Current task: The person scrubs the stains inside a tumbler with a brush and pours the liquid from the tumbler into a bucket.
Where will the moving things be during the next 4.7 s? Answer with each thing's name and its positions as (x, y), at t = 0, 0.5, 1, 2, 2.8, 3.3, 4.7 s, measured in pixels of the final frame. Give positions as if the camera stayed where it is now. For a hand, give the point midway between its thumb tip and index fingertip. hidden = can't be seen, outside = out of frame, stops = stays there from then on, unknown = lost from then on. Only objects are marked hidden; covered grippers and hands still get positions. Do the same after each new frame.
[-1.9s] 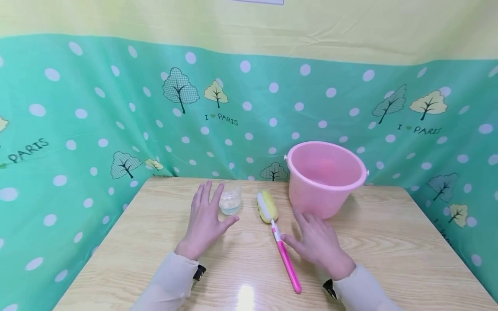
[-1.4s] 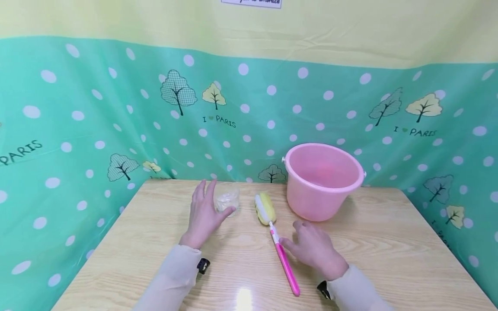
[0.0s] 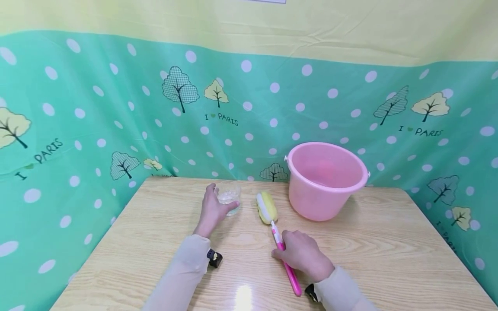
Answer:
sponge brush with pink handle: (278, 238) (279, 237) (278, 233) (290, 227) (296, 221) (296, 214) (279, 199)
right hand: (276, 255) (281, 253) (277, 248) (291, 238) (298, 228) (298, 221) (281, 207)

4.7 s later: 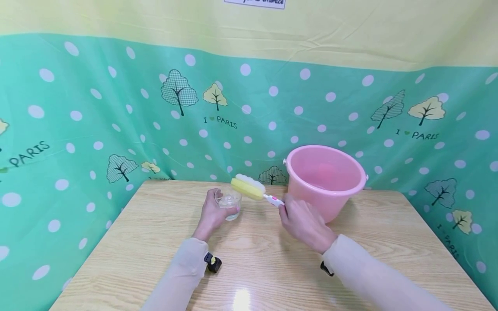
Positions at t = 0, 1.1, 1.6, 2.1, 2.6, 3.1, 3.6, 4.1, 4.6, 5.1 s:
sponge brush with pink handle: (278, 202) (270, 199) (266, 194) (259, 184) (250, 177) (243, 175) (242, 175) (237, 176) (234, 176) (238, 175)
right hand: (280, 210) (271, 201) (270, 197) (262, 189) (251, 181) (243, 175) (242, 180) (235, 181) (233, 179) (236, 182)

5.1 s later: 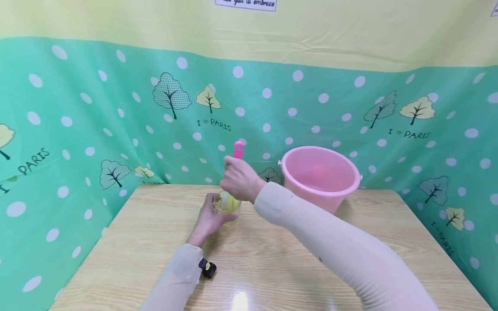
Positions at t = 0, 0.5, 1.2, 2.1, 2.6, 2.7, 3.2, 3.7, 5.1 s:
right hand: (231, 185) (228, 190) (227, 184) (222, 189) (226, 185) (228, 185) (228, 191) (218, 189) (222, 193)

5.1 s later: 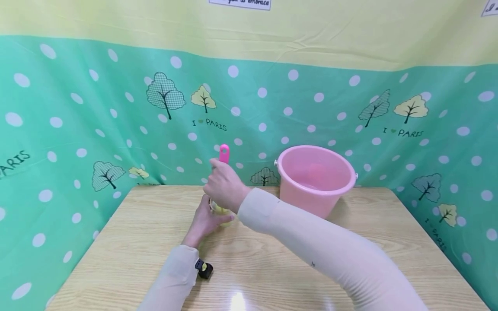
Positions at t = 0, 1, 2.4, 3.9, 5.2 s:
right hand: (218, 193) (226, 186) (223, 184) (222, 185) (215, 191)

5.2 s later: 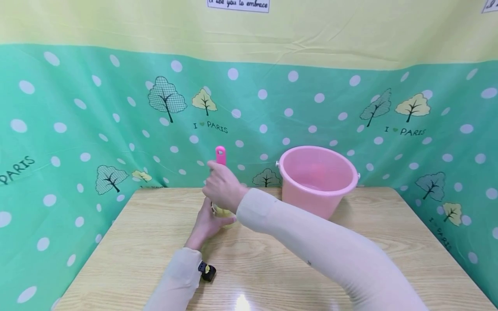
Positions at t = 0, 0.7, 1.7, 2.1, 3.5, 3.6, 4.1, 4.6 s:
sponge brush with pink handle: (222, 183) (229, 179) (224, 182) (219, 183) (225, 182) (224, 182) (226, 180) (233, 179)
right hand: (217, 193) (223, 186) (218, 195) (216, 195) (220, 195) (219, 195) (219, 189) (226, 186)

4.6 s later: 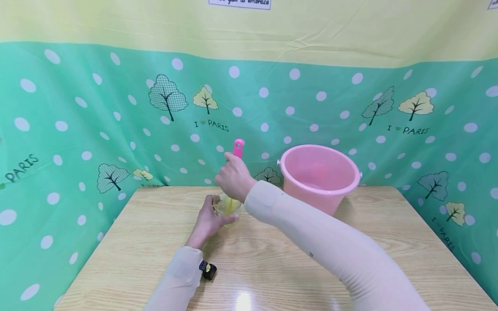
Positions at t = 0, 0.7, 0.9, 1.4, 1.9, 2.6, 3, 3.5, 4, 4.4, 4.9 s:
sponge brush with pink handle: (233, 178) (228, 181) (225, 182) (225, 181) (235, 179) (236, 179) (236, 180) (243, 181) (249, 187) (253, 192) (258, 197)
right hand: (227, 185) (223, 194) (221, 195) (220, 190) (230, 187) (231, 190) (230, 189) (239, 188) (247, 191) (254, 194) (259, 200)

